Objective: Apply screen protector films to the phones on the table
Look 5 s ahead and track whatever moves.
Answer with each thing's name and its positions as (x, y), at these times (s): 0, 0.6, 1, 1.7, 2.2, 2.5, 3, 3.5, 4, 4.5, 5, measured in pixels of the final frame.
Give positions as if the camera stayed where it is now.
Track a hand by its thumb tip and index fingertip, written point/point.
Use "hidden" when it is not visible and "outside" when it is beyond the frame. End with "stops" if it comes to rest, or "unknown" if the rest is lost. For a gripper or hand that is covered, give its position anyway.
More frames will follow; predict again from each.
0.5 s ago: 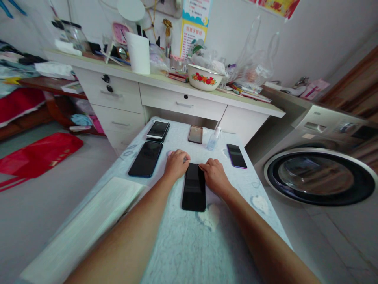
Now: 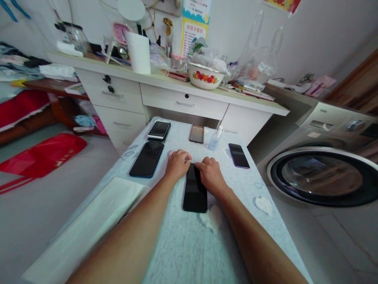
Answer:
right hand: (201, 168)/(195, 168) (201, 166)/(195, 167) (198, 167)/(192, 166) (196, 166)/(190, 164) (196, 167)/(189, 165) (197, 167)/(190, 164) (196, 167)/(190, 165) (199, 167)/(192, 165) (205, 168)/(198, 167) (208, 169)/(201, 167) (210, 171)/(203, 166)

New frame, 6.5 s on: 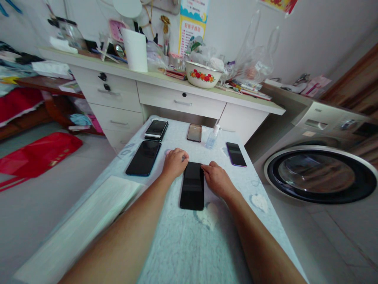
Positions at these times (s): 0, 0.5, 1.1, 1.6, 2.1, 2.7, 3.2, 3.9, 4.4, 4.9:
right hand: (205, 171)/(201, 171) (207, 170)/(200, 168) (203, 169)/(198, 168) (203, 169)/(198, 168) (204, 167)/(197, 167) (202, 171)/(195, 170) (202, 168)/(197, 166) (195, 176)/(188, 175) (198, 169)/(194, 170) (197, 168)/(195, 169)

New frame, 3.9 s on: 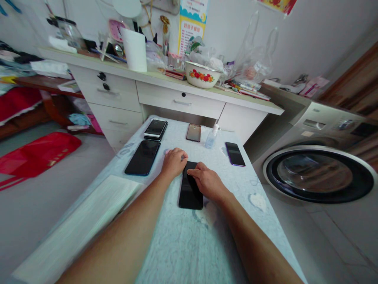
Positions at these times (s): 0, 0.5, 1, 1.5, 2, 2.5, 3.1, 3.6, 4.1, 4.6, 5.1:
right hand: (194, 175)/(187, 175) (197, 168)/(193, 169) (196, 167)/(194, 168) (196, 167)/(193, 169) (192, 170)/(187, 172) (193, 168)/(191, 169) (194, 172)/(186, 171) (194, 169)/(188, 170) (199, 167)/(193, 164) (197, 169)/(191, 168) (197, 169)/(189, 168)

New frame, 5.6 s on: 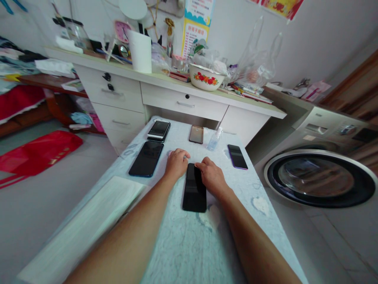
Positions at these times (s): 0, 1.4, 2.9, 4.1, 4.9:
right hand: (201, 168)/(194, 167) (195, 166)/(188, 165) (211, 179)/(203, 179) (209, 180)/(200, 178) (205, 174)/(197, 172)

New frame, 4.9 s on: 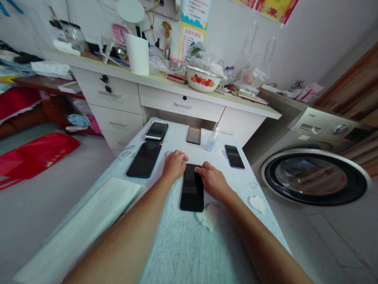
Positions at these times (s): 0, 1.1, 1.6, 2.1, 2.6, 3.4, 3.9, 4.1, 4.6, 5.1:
right hand: (202, 174)/(195, 173) (193, 169)/(186, 167) (204, 168)/(200, 171) (202, 169)/(198, 170) (192, 167)/(185, 165) (192, 170)/(185, 170) (192, 178)/(183, 179) (191, 182)/(184, 185) (192, 178)/(184, 177) (196, 170)/(189, 169)

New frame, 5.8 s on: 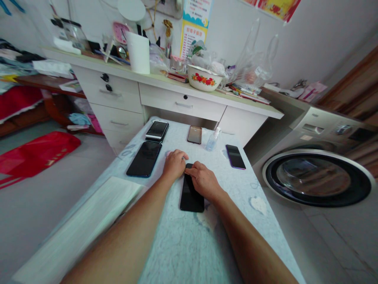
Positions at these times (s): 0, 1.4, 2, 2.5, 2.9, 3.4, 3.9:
right hand: (192, 174)/(183, 173) (197, 179)/(188, 177) (205, 169)/(200, 168) (200, 177)/(192, 177) (199, 176)/(192, 174) (205, 169)/(200, 169) (202, 169)/(197, 171)

